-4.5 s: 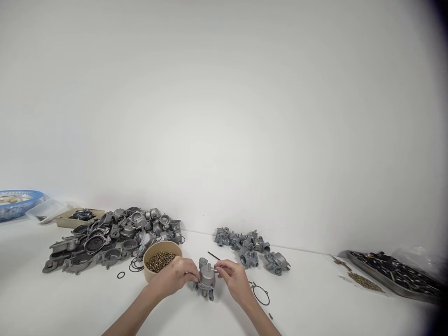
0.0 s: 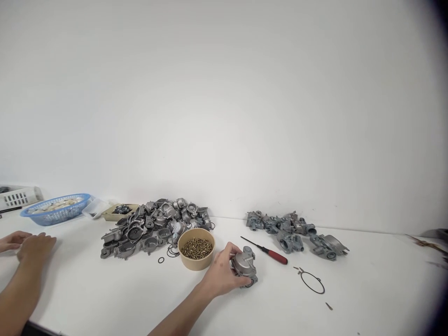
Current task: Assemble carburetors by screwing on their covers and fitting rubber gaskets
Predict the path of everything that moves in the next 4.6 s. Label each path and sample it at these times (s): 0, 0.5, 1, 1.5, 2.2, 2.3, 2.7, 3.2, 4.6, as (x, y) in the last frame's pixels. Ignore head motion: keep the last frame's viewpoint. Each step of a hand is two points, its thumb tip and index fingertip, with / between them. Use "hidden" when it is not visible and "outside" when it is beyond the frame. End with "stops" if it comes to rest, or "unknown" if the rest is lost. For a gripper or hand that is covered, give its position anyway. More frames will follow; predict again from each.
red-handled screwdriver: (267, 251) (267, 251) (267, 251) (265, 243) hidden hidden (279, 248) (272, 249) (265, 256)

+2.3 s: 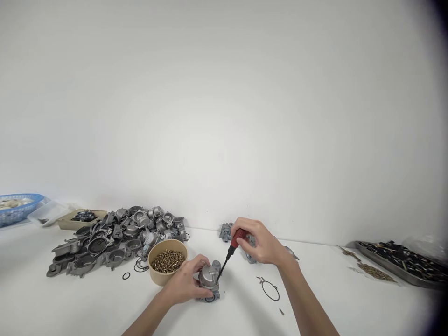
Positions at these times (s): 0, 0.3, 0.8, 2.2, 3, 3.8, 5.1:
red-handled screwdriver: (231, 250) (230, 251) (228, 252) (223, 254) stops
left hand: (212, 296)/(210, 269) (211, 297)/(209, 269) (211, 296)/(210, 269) (211, 298)/(213, 271) (211, 298)/(212, 271) (211, 298)/(212, 270) (203, 302)/(209, 270)
right hand: (242, 240)/(234, 240) (240, 241)/(232, 241) (237, 243)/(227, 241) (224, 241)/(219, 236) (219, 240)/(211, 228) (219, 243)/(211, 228) (223, 239)/(215, 229)

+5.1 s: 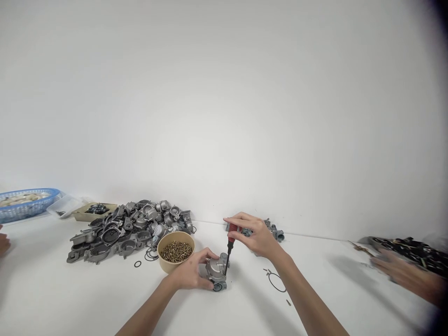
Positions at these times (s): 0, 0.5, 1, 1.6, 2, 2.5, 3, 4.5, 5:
grey metal carburetor with cover: (218, 272) (218, 272) (221, 274) (224, 277) stops
red-handled screwdriver: (230, 245) (231, 245) (231, 235) (223, 245) (223, 245) (221, 245) (222, 248) stops
left hand: (213, 291)/(218, 261) (217, 292)/(217, 262) (229, 296)/(219, 264) (234, 303)/(223, 266) (234, 301)/(224, 266) (223, 295)/(221, 255) (226, 294)/(226, 267) (223, 292)/(225, 267) unknown
right hand: (232, 231)/(224, 221) (232, 233)/(224, 223) (238, 222)/(232, 211) (228, 231)/(220, 221) (227, 232)/(218, 222) (224, 234)/(217, 218) (223, 236)/(215, 222) (223, 235)/(219, 225) (222, 241)/(218, 226)

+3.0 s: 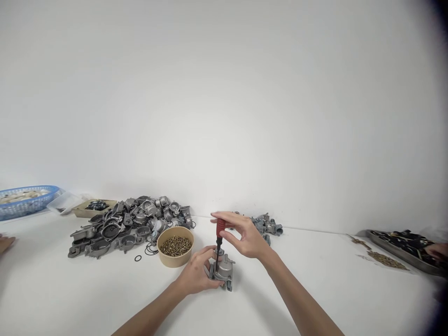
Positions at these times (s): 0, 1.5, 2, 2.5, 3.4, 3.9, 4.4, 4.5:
red-handled screwdriver: (219, 242) (219, 241) (220, 242) (220, 243) (220, 243) (218, 245) (230, 225) (237, 207)
right hand: (220, 231)/(212, 216) (220, 230)/(216, 220) (218, 235)/(214, 221) (220, 235)/(214, 220) (224, 235)/(216, 223) (221, 237)/(215, 224) (232, 214)/(233, 199) (232, 214)/(229, 201)

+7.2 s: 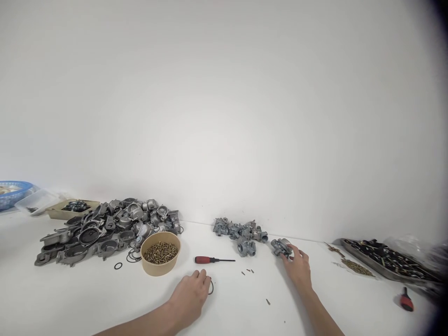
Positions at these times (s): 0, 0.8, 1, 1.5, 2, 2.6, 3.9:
large black rubber gasket ring: (209, 287) (204, 282) (204, 281) (203, 282) (202, 282) (204, 283) (202, 277)
left hand: (196, 298)/(206, 287) (198, 286)/(202, 290) (197, 286)/(202, 289) (200, 288)/(202, 290) (197, 275)/(198, 276) (204, 273)/(203, 274) (199, 278)/(201, 281)
right hand: (284, 253)/(286, 245) (274, 246)/(281, 237) (275, 244)/(283, 236) (278, 246)/(287, 239) (249, 242)/(246, 238) (206, 270)/(205, 274) (204, 277)/(205, 277)

